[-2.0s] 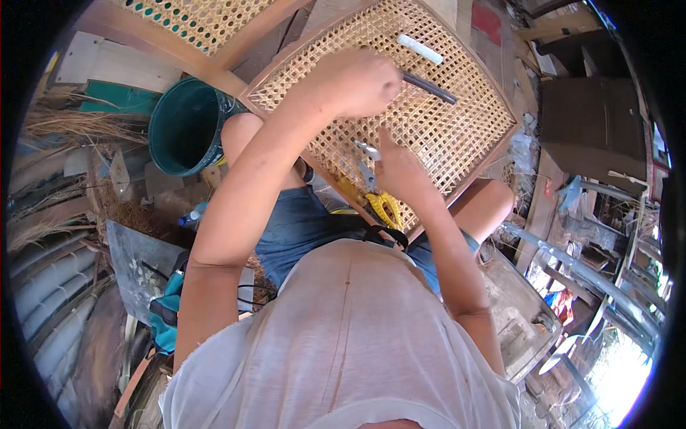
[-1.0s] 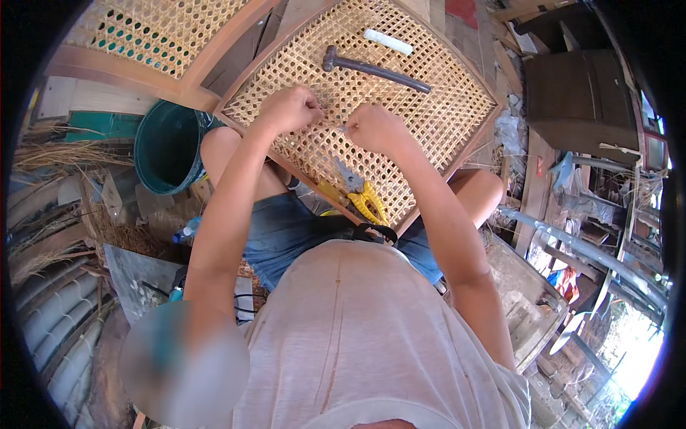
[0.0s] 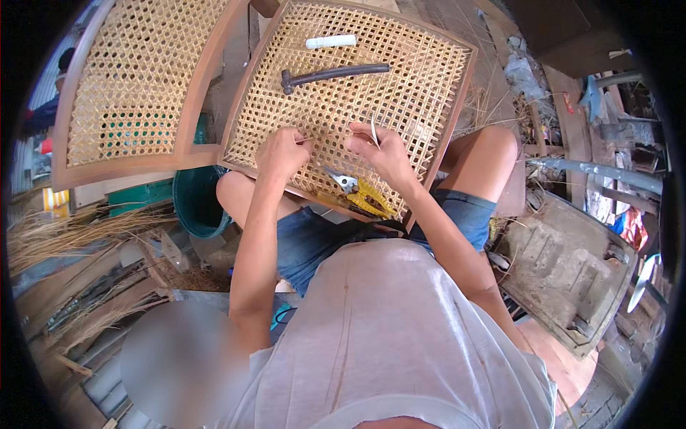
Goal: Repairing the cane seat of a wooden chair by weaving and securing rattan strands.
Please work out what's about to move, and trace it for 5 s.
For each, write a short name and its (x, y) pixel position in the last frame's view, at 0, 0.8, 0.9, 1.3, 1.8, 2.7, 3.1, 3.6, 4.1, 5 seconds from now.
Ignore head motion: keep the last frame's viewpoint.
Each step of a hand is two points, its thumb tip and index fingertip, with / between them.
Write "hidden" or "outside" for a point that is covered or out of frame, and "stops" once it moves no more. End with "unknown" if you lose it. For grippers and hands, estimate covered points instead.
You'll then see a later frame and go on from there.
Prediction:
small silver metal gripping tool: (374, 132) (513, 70) (526, 62) (345, 139) (346, 134) (335, 132) (336, 132) (339, 132) (367, 121) (416, 106)
long thin rattan strand: (327, 136) (427, 88) (458, 70) (201, 93) (324, 129) (327, 132) (331, 131) (335, 131) (350, 131) (354, 124)
left hand: (311, 147)/(301, 146) (300, 133)/(297, 122) (341, 109)/(341, 106) (126, 28)/(147, 21) (312, 131)/(310, 131) (318, 133)/(312, 132) (319, 132)/(316, 128) (327, 132)/(322, 128) (325, 146)/(305, 138) (318, 141)/(308, 140)
right hand: (354, 135)/(351, 130) (498, 66)/(496, 69) (506, 53)/(501, 58) (344, 145)/(348, 114) (362, 139)/(362, 133) (345, 128)/(347, 124) (348, 132)/(351, 126) (353, 130)/(357, 125) (375, 129)/(391, 127) (404, 117)/(404, 115)

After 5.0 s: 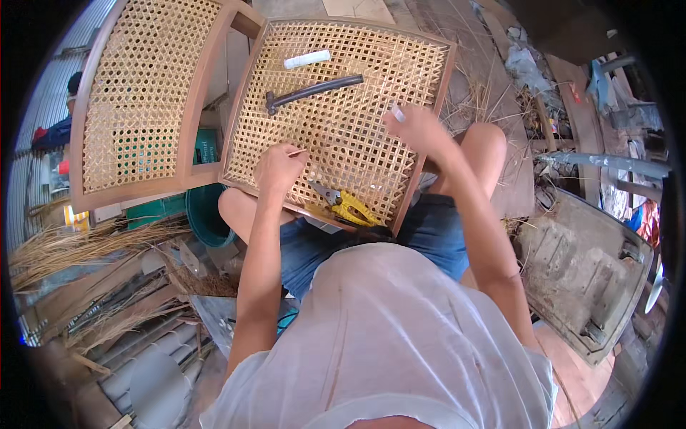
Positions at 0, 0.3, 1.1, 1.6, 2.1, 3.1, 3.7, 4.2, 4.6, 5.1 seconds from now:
small silver metal gripping tool: (398, 113) (341, 137) (476, 79) (505, 65) (437, 56) (334, 142) (357, 133) (380, 125) (399, 106) (368, 112)
long thin rattan strand: (338, 137) (310, 149) (385, 114) (421, 86) (387, 103) (323, 140) (336, 143) (332, 140) (346, 129) (332, 139)
left hand: (306, 156)/(298, 155) (304, 157)/(296, 154) (304, 156)/(303, 153) (299, 154)/(299, 152) (257, 54)/(280, 57) (311, 140)/(308, 142) (325, 151)/(303, 151) (315, 150)/(307, 150) stops
right hand: (386, 125)/(387, 123) (329, 141)/(335, 142) (458, 71)/(456, 74) (487, 58)/(488, 67) (409, 86)/(421, 82) (341, 143)/(345, 140) (355, 133)/(367, 128) (360, 128)/(357, 126) (393, 110)/(399, 115) (358, 114)/(365, 115)

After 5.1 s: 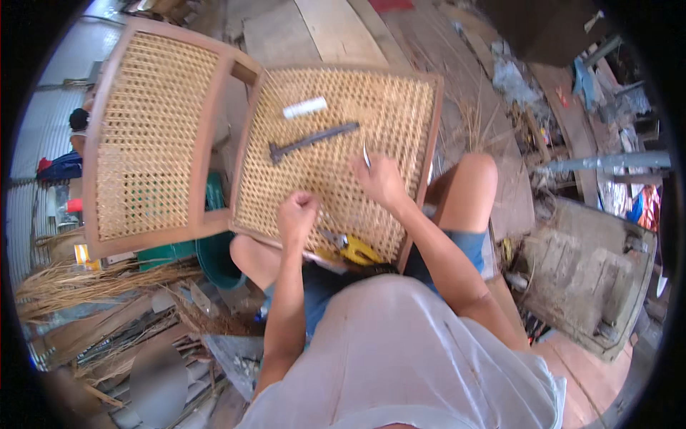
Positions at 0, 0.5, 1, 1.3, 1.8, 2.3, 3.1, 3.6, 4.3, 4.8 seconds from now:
small silver metal gripping tool: (367, 157) (462, 104) (434, 80) (327, 201) (350, 183) (345, 181) (342, 181) (360, 171) (412, 145) (391, 118)
long thin rattan strand: (334, 184) (399, 136) (372, 108) (352, 142) (332, 179) (333, 182) (330, 183) (336, 183) (353, 172) (356, 168)
left hand: (315, 198)/(311, 197) (320, 196)/(320, 195) (331, 139)/(341, 147) (247, 130)/(262, 120) (324, 181)/(320, 182) (317, 179)/(311, 183) (316, 183)/(313, 183) (325, 180)/(321, 187) (329, 190)/(321, 190) (323, 190)/(320, 189)
right hand: (357, 159)/(363, 159) (451, 101)/(447, 109) (394, 96)/(394, 103) (332, 208)/(326, 178) (362, 184)/(370, 183) (355, 184)/(361, 181) (352, 178)/(357, 172) (359, 185)/(370, 178) (387, 159)/(384, 154) (404, 125)/(407, 124)

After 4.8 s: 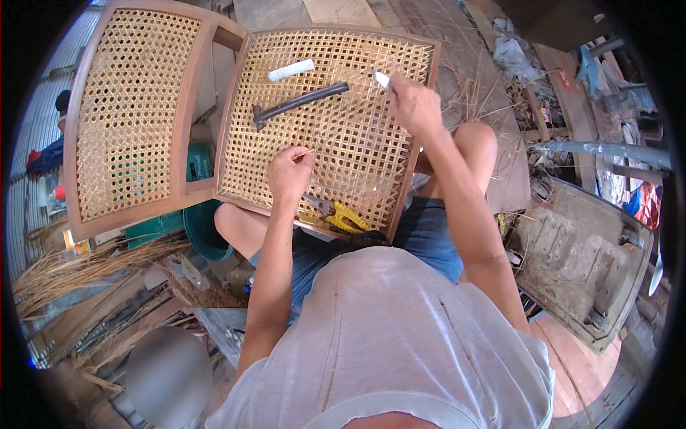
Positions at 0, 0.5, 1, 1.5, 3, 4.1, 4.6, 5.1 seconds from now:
small silver metal gripping tool: (383, 80) (479, 48) outside (341, 140) (453, 55) (351, 134) (346, 135) (351, 128)
long thin rattan strand: (345, 131) (403, 95) (384, 26) (320, 138) (382, 105) (330, 132) (334, 136) (341, 130)
left hand: (310, 155)/(307, 153) (306, 153)/(306, 149) (311, 75)/(330, 80) (309, 138)/(305, 136) (322, 147)/(321, 146) (318, 129)/(314, 130) (323, 135)/(318, 138) (339, 140)/(323, 141)
right hand: (396, 88)/(400, 87) (476, 44)/(481, 56) (417, 26)/(421, 28) (358, 145)/(360, 142) (447, 69)/(458, 71) (366, 134)/(371, 135) (353, 139)/(363, 137) (357, 131)/(365, 128)

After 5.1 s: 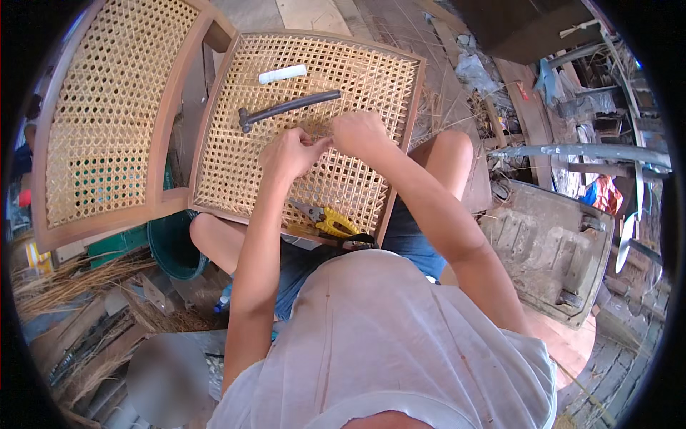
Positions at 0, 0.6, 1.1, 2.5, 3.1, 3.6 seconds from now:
small silver metal gripping tool: (338, 135) (346, 127) hidden (357, 127) (402, 83) (450, 80)
long thin rattan strand: (327, 137) (332, 127) (327, 136) (316, 145) (349, 121) (404, 104)
left hand: (325, 146)/(307, 148) (322, 129)/(319, 128) (314, 134)/(313, 133) (290, 146)/(282, 131) (310, 155)/(309, 149) (311, 155)/(312, 144)
right hand: (343, 139)/(350, 136) (358, 130)/(367, 130) (346, 141)/(347, 143) (349, 136)/(352, 134) (396, 94)/(389, 85) (441, 75)/(440, 72)

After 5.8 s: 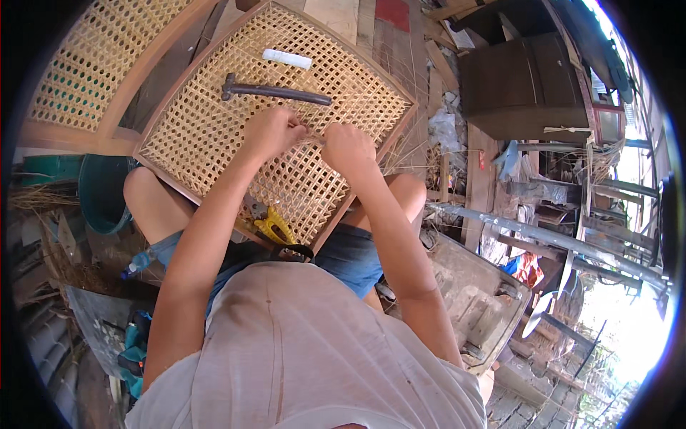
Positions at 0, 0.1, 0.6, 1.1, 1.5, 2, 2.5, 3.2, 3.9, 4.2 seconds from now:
small silver metal gripping tool: (319, 140) (320, 139) (318, 136) (316, 134) (321, 133) (327, 133) (333, 133) (443, 119) (338, 139) (333, 131)
long thin rattan strand: (312, 135) (316, 137) (361, 128) (313, 133) (321, 132) (329, 130) (309, 135) (395, 129) (327, 133) (327, 130)
left hand: (307, 133)/(297, 133) (310, 134)/(299, 134) (343, 128)/(340, 128) (313, 127)/(303, 128) (315, 135)/(307, 132) (297, 134)/(299, 113) (297, 140)/(297, 134) (359, 127)/(357, 119) (322, 130)/(311, 127) (327, 136)/(318, 130)
right hand: (331, 148)/(333, 145) (331, 144)/(335, 142) (382, 129)/(396, 133) (329, 143)/(332, 143) (327, 139)/(334, 136) (367, 140)/(374, 146) (341, 138)/(343, 132) (430, 119)/(430, 112) (353, 146)/(352, 143) (344, 144)/(346, 142)

